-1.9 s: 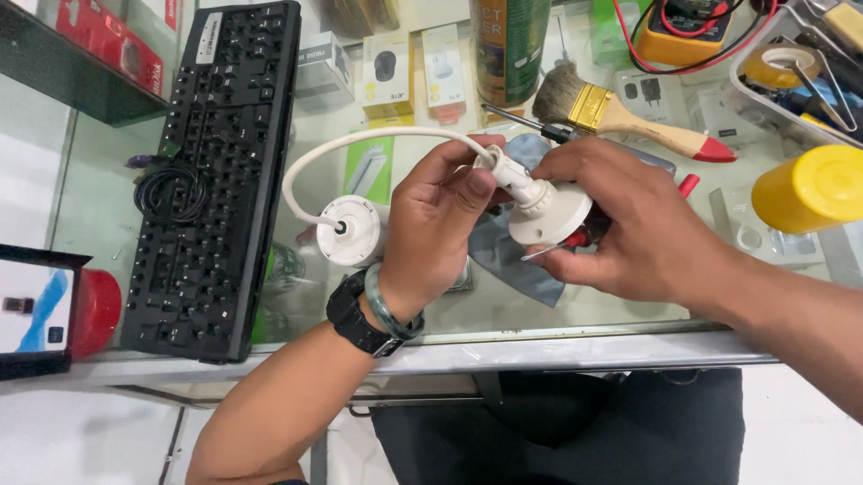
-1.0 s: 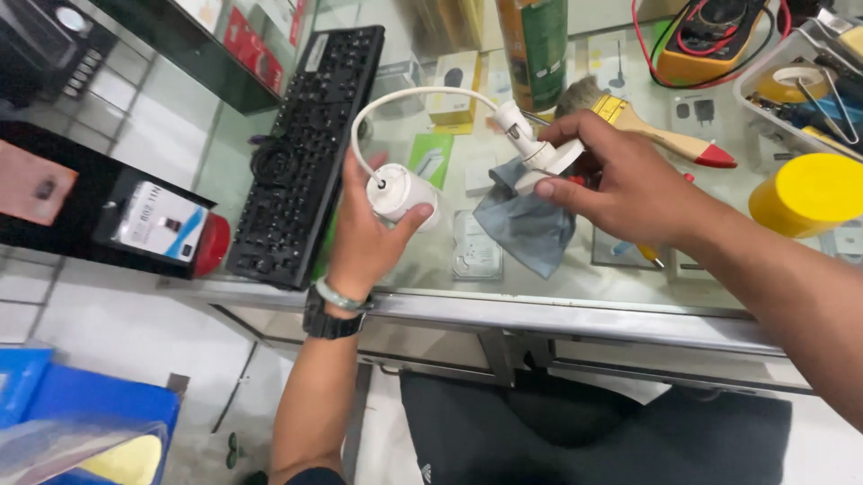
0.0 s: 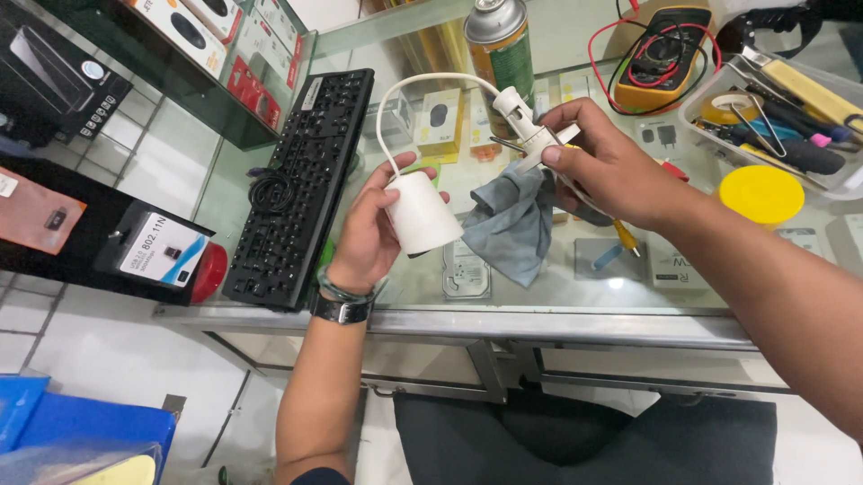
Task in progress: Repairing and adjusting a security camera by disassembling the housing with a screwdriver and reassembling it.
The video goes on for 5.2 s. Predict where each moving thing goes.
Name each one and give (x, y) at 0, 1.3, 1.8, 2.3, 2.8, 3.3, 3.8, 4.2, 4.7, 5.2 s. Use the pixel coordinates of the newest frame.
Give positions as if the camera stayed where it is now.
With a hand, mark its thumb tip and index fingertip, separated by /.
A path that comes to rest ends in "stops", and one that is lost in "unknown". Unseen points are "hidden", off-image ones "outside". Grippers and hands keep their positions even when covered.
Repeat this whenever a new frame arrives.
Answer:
white security camera with mount and cable: (422, 216) (365, 191) (354, 175) (353, 178) (366, 180) (368, 174) (356, 167) (358, 178) stops
small red-handled screwdriver: (566, 185) (564, 207) (563, 217) (568, 220) (576, 206) (557, 228) (565, 212) (572, 197) (581, 189) (579, 188)
left hand: (393, 195)/(410, 158) (418, 200)/(373, 133) (521, 169)/(491, 160) (505, 164)/(486, 161) (502, 159)/(497, 161) (509, 180)/(488, 186) (507, 212)/(488, 196) (508, 178)/(484, 169) (509, 170)/(479, 168) (518, 171)/(482, 168)
right hand: (548, 157)/(541, 132) (534, 206)/(526, 146) (539, 217)/(536, 133) (541, 226)/(538, 156) (534, 213)/(529, 166) (519, 247)/(532, 180) (510, 207)/(520, 208) (527, 218)/(528, 147) (532, 214)/(537, 128) (531, 214)/(533, 136)

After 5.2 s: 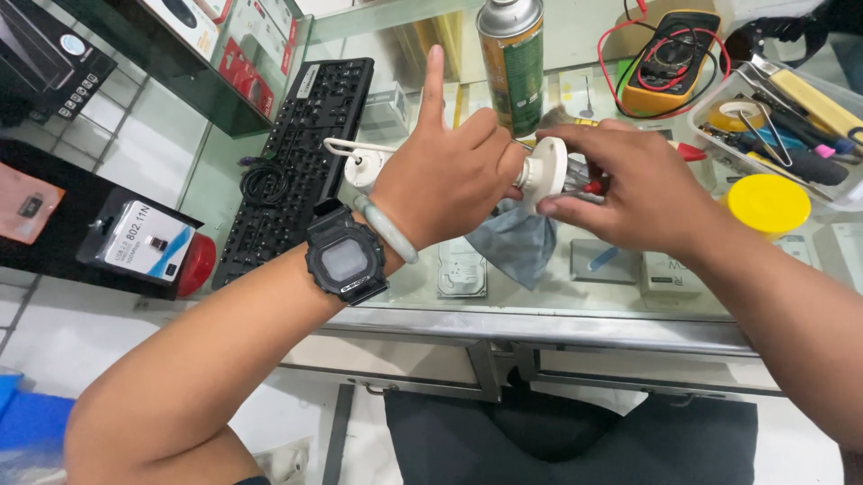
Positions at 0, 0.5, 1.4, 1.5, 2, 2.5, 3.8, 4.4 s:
small red-handled screwdriver: (589, 187) (585, 191) (565, 232) (573, 228) (574, 221) (595, 208) (652, 176) (592, 188)
left hand: (527, 168)/(490, 164) (529, 174)/(488, 167) (526, 185)/(494, 175) (527, 186)/(495, 174) (540, 194)/(494, 173) (538, 181)/(489, 171) (525, 174)/(477, 163) (507, 154)/(494, 173)
right hand: (540, 213)/(544, 132) (538, 215)/(538, 134) (538, 197)/(537, 167) (544, 210)/(540, 169) (531, 223)/(551, 156) (543, 243)/(565, 141) (591, 171)/(589, 179) (547, 211)/(564, 154)

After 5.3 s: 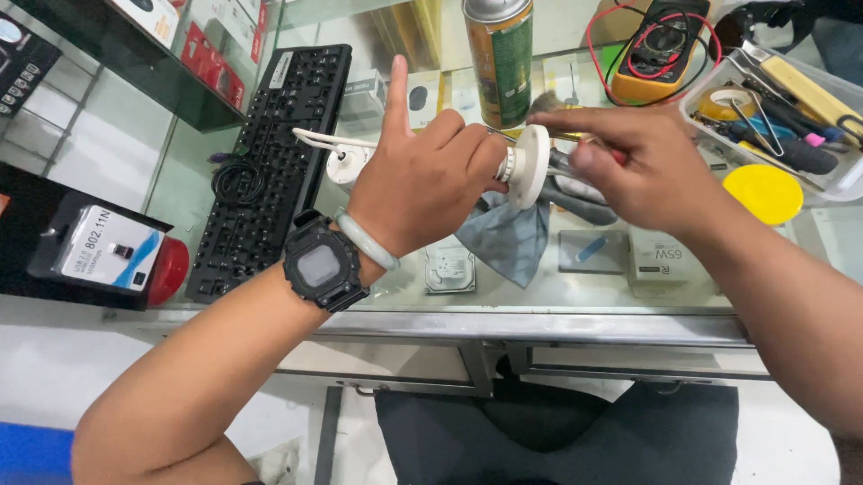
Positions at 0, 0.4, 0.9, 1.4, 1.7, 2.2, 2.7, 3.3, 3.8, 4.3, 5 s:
white security camera with mount and cable: (348, 166) (351, 170) (356, 166) (360, 169) (366, 171) (361, 175) (368, 179) (359, 180) (359, 188) (350, 177) (353, 180)
small red-handled screwdriver: (611, 154) (634, 135) (632, 146) (593, 199) (583, 218) (566, 215) (554, 228) (580, 204) (592, 177) (584, 207) (573, 216)
left hand: (519, 167)/(479, 157) (509, 152)/(481, 160) (482, 136)/(486, 146) (499, 153)/(501, 162) (499, 165)/(498, 177) (502, 162)/(490, 180) (505, 172)/(516, 184) (549, 204)/(491, 190) (536, 174)/(523, 179) (536, 174)/(498, 168) (519, 173)/(533, 158)
right hand: (571, 160)/(545, 127) (588, 136)/(552, 115) (562, 170)/(567, 95) (549, 198)/(534, 130) (556, 230)/(525, 126) (531, 231)/(533, 167) (541, 217)/(531, 192) (535, 203)/(529, 188) (546, 209)/(543, 208) (525, 196)/(563, 149) (511, 229)/(557, 162)

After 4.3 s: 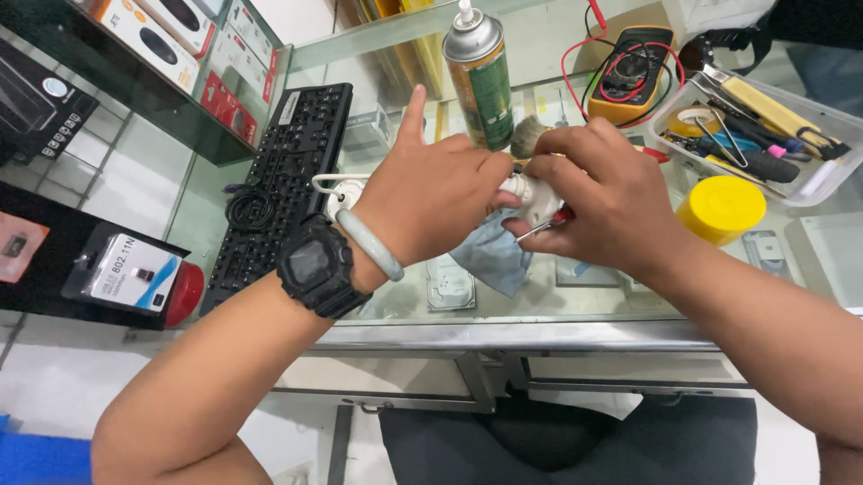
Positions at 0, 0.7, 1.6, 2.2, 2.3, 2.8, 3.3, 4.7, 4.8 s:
white security camera with mount and cable: (344, 199) (345, 201) (517, 234) (343, 202) (506, 218) (371, 224) (364, 226) (306, 219) (323, 227)
small red-handled screwdriver: (554, 220) (546, 229) (544, 259) (543, 243) (540, 245) (565, 199) (573, 181) (555, 172) (551, 183)
left hand: (514, 191)/(479, 188) (491, 191)/(505, 177) (495, 215)/(464, 225) (495, 216)/(467, 209) (491, 228)/(468, 213) (404, 168)/(392, 82) (385, 246)/(335, 202) (307, 228)/(279, 209) (330, 239)/(300, 209)
right hand: (502, 211)/(532, 168) (490, 242)/(528, 181) (488, 270)/(516, 207) (491, 273)/(523, 200) (488, 268)/(518, 200) (516, 204)/(538, 164) (543, 168)/(546, 164) (524, 216)/(509, 171) (532, 214)/(528, 191)

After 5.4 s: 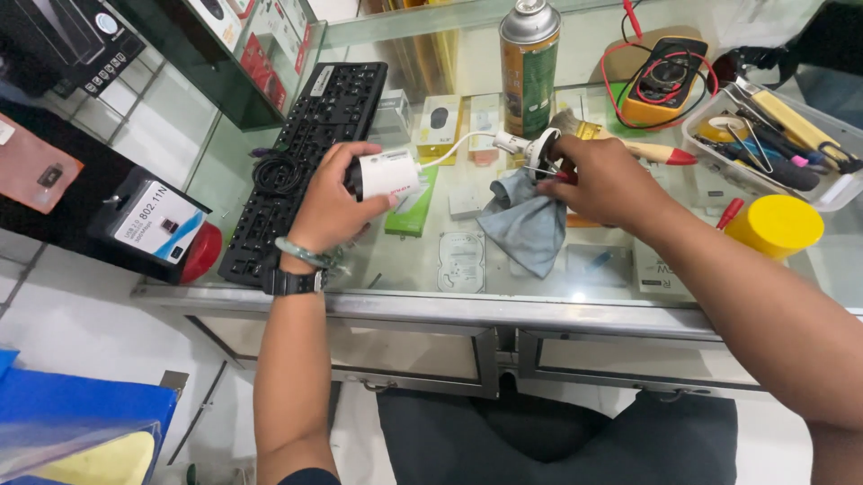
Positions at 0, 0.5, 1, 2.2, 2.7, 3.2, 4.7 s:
white security camera with mount and cable: (386, 176) (405, 134) (417, 142) (444, 162) (462, 176) (466, 178) (370, 114)
small red-handled screwdriver: (558, 175) (574, 170) (576, 139) (575, 159) (587, 156) (575, 170) (608, 179)
left hand: (388, 203)/(378, 153) (404, 164)/(410, 110) (414, 156)/(417, 118) (450, 184)/(425, 136) (465, 199)/(450, 155) (456, 194)/(462, 174) (392, 135)/(310, 83)
right hand: (541, 188)/(550, 159) (560, 174)/(555, 150) (550, 141)/(575, 153) (559, 150)/(574, 134) (572, 152)/(587, 149) (560, 165)/(579, 166) (581, 202)/(620, 196)

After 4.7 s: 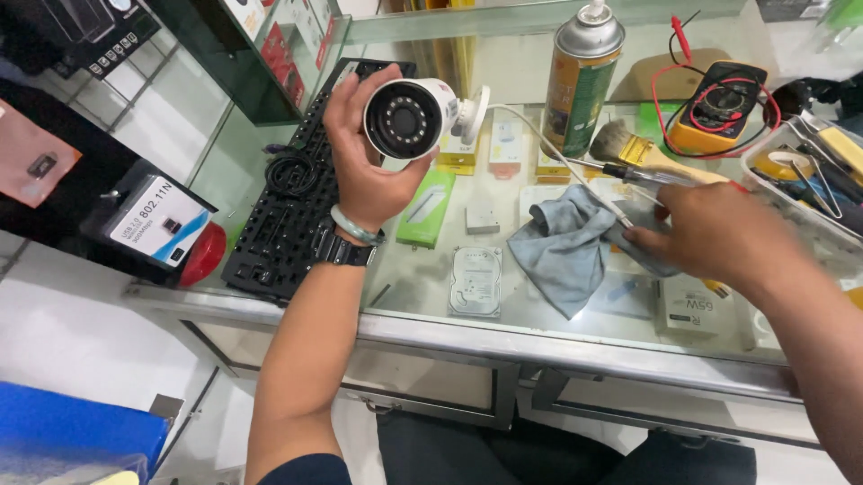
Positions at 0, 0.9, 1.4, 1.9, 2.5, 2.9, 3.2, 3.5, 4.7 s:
white security camera with mount and cable: (411, 117) (459, 165) (493, 166) (488, 155) (480, 153) (422, 85) (383, 90) (361, 97) (750, 62)
small red-handled screwdriver: (663, 207) (600, 235) (599, 229) (610, 224) (620, 204) (600, 180) (465, 65) (437, 81) outside
left hand: (435, 143)/(354, 78) (457, 179)/(449, 90) (479, 192)/(501, 153) (482, 192)/(470, 127) (469, 177)/(468, 123) (418, 124)/(428, 94) (371, 106)/(420, 95) (350, 104)/(403, 99) (704, 81)/(757, 91)
right hand: (631, 230)/(674, 226) (574, 249)/(607, 255) (589, 242)/(609, 246) (596, 233)/(616, 236) (601, 216)/(607, 220) (582, 175)/(585, 170) (432, 95)/(451, 91) (418, 94)/(435, 96) outside

